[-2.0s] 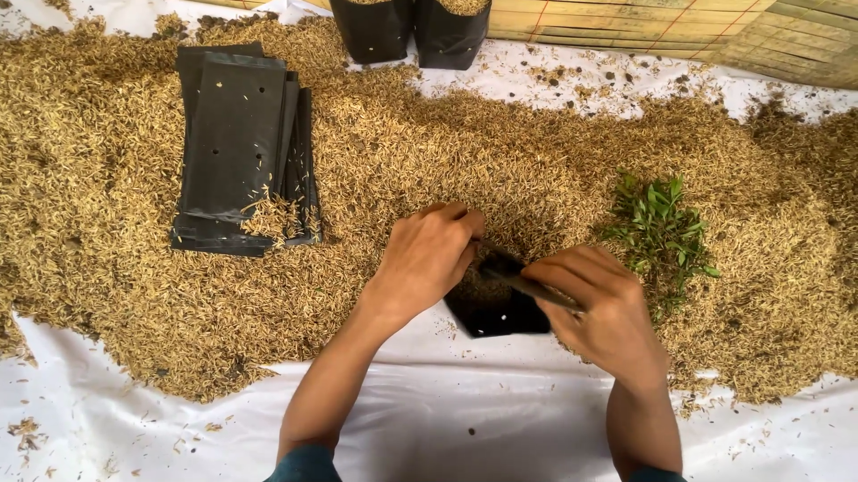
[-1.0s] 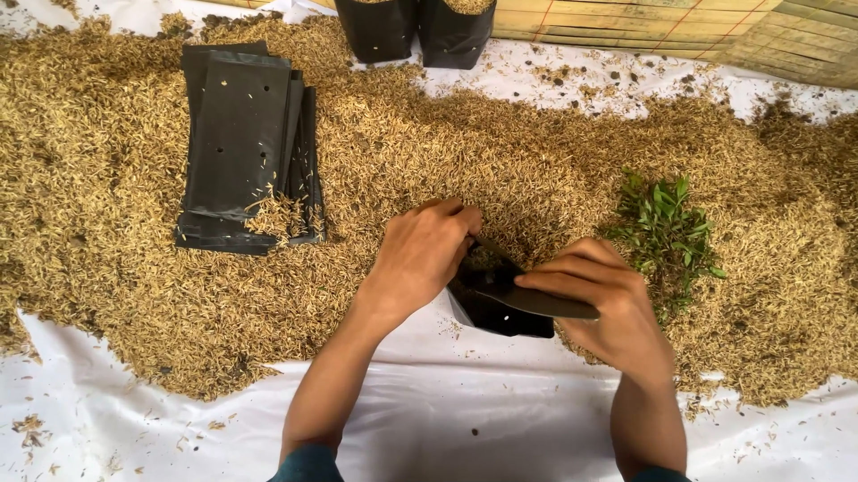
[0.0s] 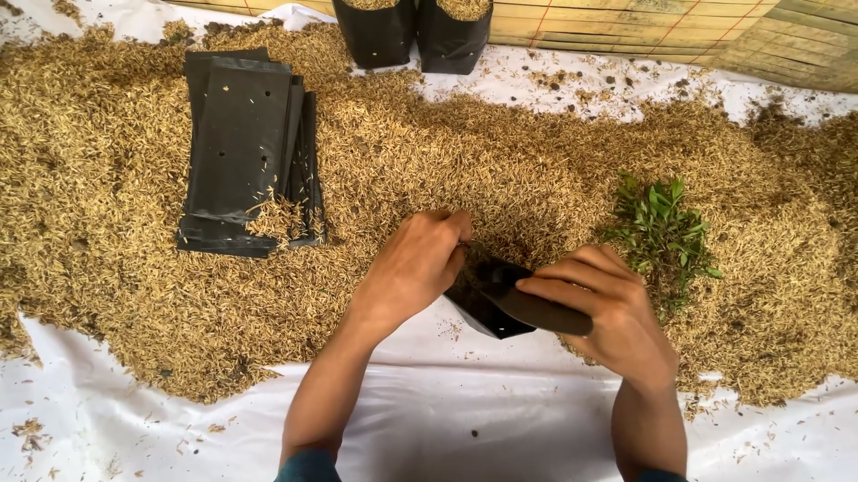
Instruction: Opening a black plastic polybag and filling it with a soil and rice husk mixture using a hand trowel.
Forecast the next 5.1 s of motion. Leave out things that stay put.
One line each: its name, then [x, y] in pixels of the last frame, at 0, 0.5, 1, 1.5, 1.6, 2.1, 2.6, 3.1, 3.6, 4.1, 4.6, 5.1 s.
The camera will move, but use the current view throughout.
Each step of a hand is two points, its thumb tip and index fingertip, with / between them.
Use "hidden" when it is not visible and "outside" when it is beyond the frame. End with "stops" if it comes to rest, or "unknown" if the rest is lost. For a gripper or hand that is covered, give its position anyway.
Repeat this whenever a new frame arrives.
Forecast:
open black plastic polybag: [489, 295] [491, 294] [498, 294] [505, 294] [506, 294] [504, 297] [510, 298] [505, 294] [500, 297] [493, 300] [500, 290] [500, 292]
dark hand trowel: [531, 303] [504, 282] [642, 184] [671, 233] [658, 233] [571, 181] [599, 170] [607, 248] [596, 256] [551, 279] [640, 147] [567, 148]
left hand: [450, 251]/[466, 245] [450, 247]/[463, 244] [434, 241]/[448, 240] [442, 243]/[446, 240] [443, 244]/[447, 241] [447, 249]/[455, 237] [467, 269]/[475, 267] [458, 244]/[496, 235] [457, 245]/[489, 234] [459, 253]/[502, 222] [456, 232]/[465, 237] [451, 239]/[472, 231]
right hand: [538, 301]/[523, 289] [504, 286]/[499, 274] [624, 228]/[638, 193] [727, 256]/[729, 241] [698, 249]/[709, 243] [596, 190]/[588, 181] [627, 188]/[634, 170] [644, 265]/[642, 242] [630, 278]/[634, 251] [573, 282]/[587, 256] [668, 151]/[679, 143] [587, 164]/[589, 151]

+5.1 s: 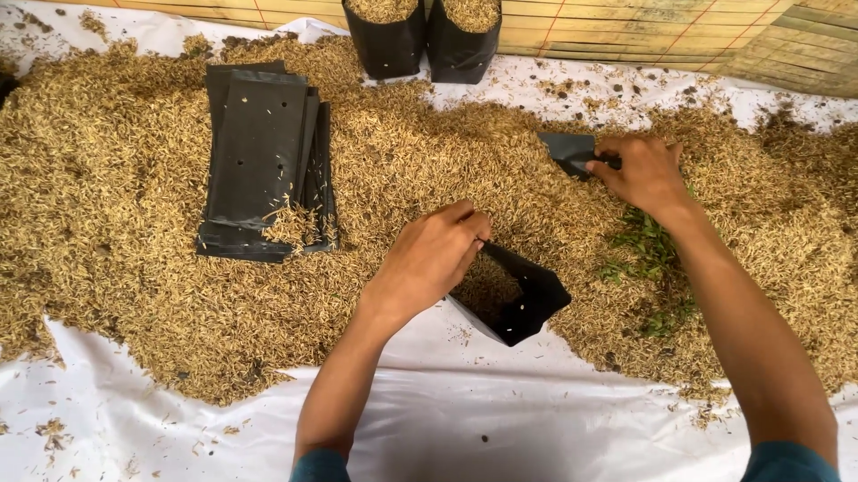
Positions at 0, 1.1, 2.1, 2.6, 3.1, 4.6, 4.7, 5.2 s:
open black plastic polybag: [508, 293] [504, 289] [502, 287] [505, 292] [505, 289] [495, 281] [496, 281] [482, 288]
dark hand trowel: [574, 153] [604, 182] [592, 229] [660, 291] [565, 278] [545, 304] [560, 309] [521, 297]
left hand: [460, 241]/[480, 233] [431, 289]/[452, 274] [450, 262]/[453, 262] [462, 256]/[461, 247] [463, 258]/[471, 245] [442, 318]/[461, 319] [436, 316]/[458, 316] [456, 280]/[461, 260]
right hand: [594, 168]/[595, 156] [637, 194]/[633, 185] [628, 236]/[644, 220] [633, 287]/[624, 298] [549, 276]/[551, 276] [538, 307]/[530, 301] [537, 312]/[531, 308] [508, 298]/[496, 280]

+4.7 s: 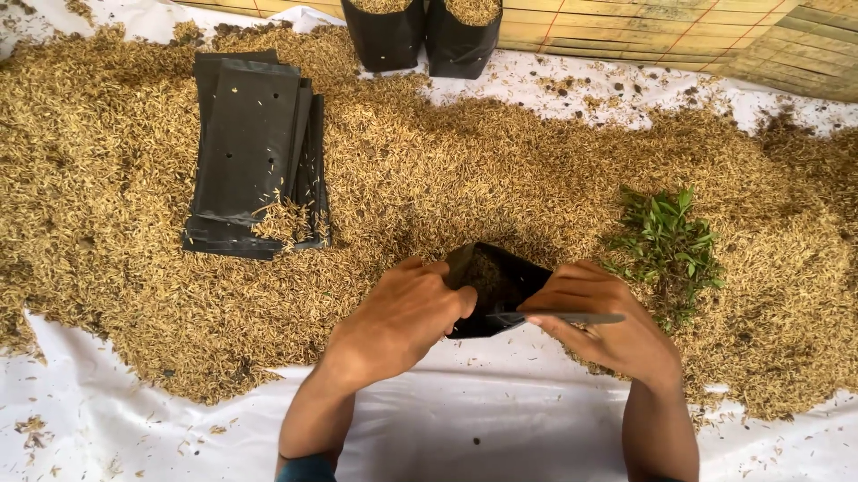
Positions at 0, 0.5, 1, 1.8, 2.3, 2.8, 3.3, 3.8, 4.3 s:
open black plastic polybag: [491, 287] [476, 294] [480, 299] [485, 294] [489, 295] [501, 284] [498, 311] stops
dark hand trowel: [556, 317] [516, 305] [527, 297] [534, 295] [540, 319] [550, 305] [566, 297] [554, 311] [550, 311]
left hand: [428, 322]/[451, 321] [450, 285]/[455, 264] [449, 271]/[456, 260] [469, 258]/[482, 246] [472, 259]/[484, 244] [479, 267]/[493, 257] [438, 277]/[463, 281] [457, 266]/[483, 268] [460, 281]/[456, 286]
right hand: [532, 320]/[527, 316] [503, 306]/[491, 286] [517, 300]/[513, 277] [524, 297]/[518, 276] [525, 323]/[518, 303] [550, 311]/[537, 293] [562, 292]/[549, 282] [553, 304]/[545, 292] [549, 316]/[538, 295]

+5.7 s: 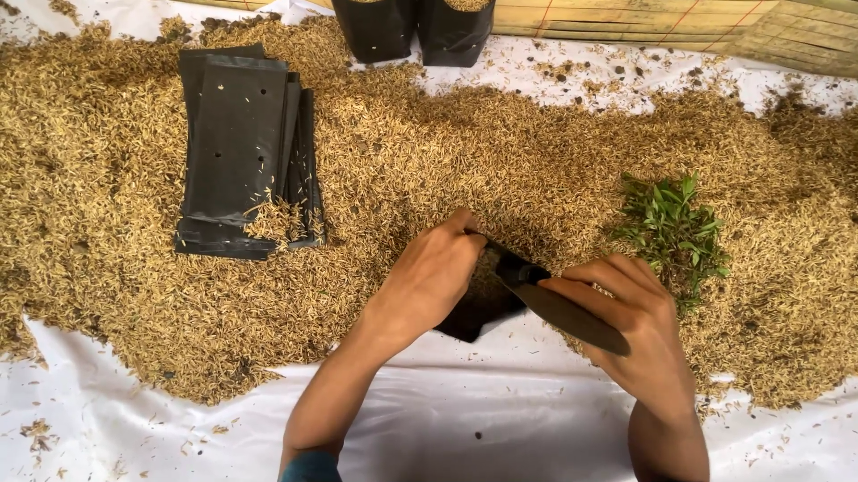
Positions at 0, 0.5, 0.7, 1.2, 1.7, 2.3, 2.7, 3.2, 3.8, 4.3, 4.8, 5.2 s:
dark hand trowel: [560, 305] [534, 297] [527, 298] [545, 306] [532, 290] [519, 305] [531, 315] [553, 275] [669, 231] [610, 138] [592, 100] [569, 113]
left hand: [459, 249]/[477, 253] [454, 265]/[459, 261] [458, 252]/[471, 253] [436, 259]/[451, 248] [447, 236]/[464, 222] [462, 236]/[471, 212] [482, 252]/[506, 249] [471, 235]/[491, 219] [446, 259]/[457, 247] [450, 238]/[463, 230] [458, 248]/[463, 231] [461, 256]/[464, 247]
right hand: [558, 302]/[546, 292] [526, 291]/[517, 276] [514, 293]/[507, 274] [528, 297]/[522, 285] [534, 286]/[518, 276] [514, 296]/[501, 285] [520, 313]/[513, 296] [544, 275]/[539, 262] [652, 232]/[649, 210] [591, 198]/[606, 153] [613, 121]/[615, 107] [586, 126]/[573, 114]

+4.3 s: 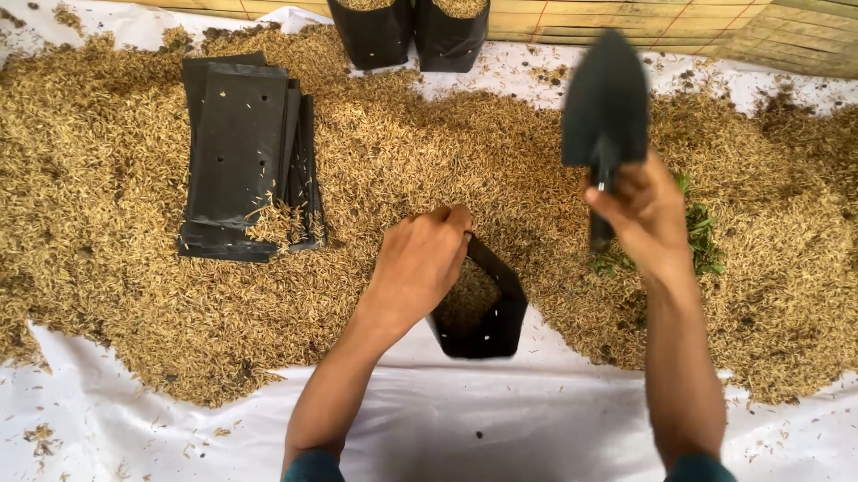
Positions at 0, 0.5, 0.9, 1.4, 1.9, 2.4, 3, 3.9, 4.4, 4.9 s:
dark hand trowel: [605, 134] [588, 99] [565, 112] [626, 114] [582, 239] [534, 281] [711, 152] [534, 295] [526, 284] [525, 310]
left hand: [450, 236]/[462, 229] [457, 246]/[462, 229] [460, 254]/[464, 245] [447, 276]/[446, 273] [450, 256]/[453, 252] [458, 253]/[454, 249] [437, 234]/[448, 233] [437, 238]/[454, 233] [444, 244]/[460, 235] [456, 248]/[475, 236]
right hand: [587, 194]/[601, 149] [610, 119]/[611, 105] [582, 124]/[569, 113] [661, 136]/[658, 113] [642, 248]/[614, 222] [623, 288]/[583, 240] [654, 220]/[664, 188] [524, 292]/[521, 293] [513, 279]/[511, 275] [513, 308]/[502, 299]

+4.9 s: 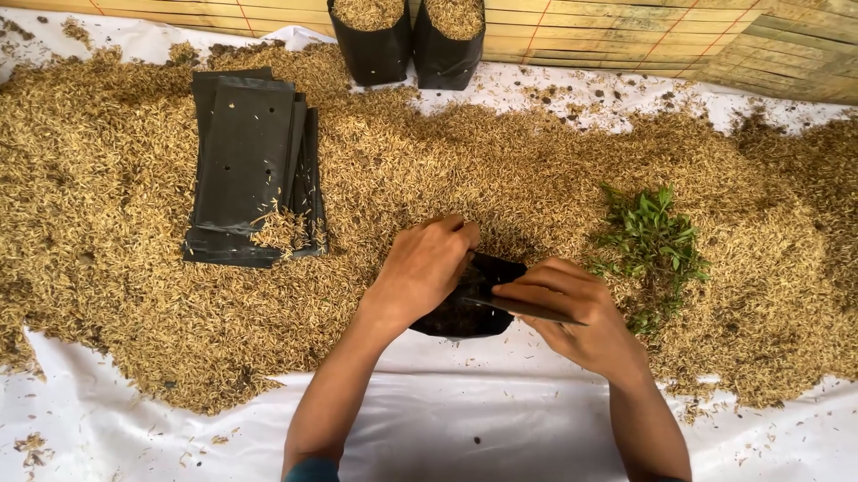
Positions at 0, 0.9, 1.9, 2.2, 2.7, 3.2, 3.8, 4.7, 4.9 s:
open black plastic polybag: [465, 299] [466, 296] [486, 302] [477, 305] [486, 299] [487, 294] [488, 295] [485, 299] [482, 302]
dark hand trowel: [520, 307] [536, 302] [534, 290] [510, 311] [645, 141] [581, 119] [552, 137] [571, 227] [551, 269]
left hand: [453, 251]/[471, 240] [445, 245]/[462, 241] [447, 273]/[478, 271] [460, 271]/[473, 262] [455, 280]/[465, 259] [443, 291]/[460, 262] [444, 284]/[457, 249] [450, 265]/[447, 267] [452, 268]/[450, 269]
right hand: [509, 305]/[498, 297] [528, 302]/[525, 296] [531, 290]/[526, 282] [500, 313]/[488, 302] [623, 180]/[606, 147] [609, 147]/[601, 121] [576, 145]/[573, 140] [616, 220]/[601, 209] [599, 254]/[588, 247]

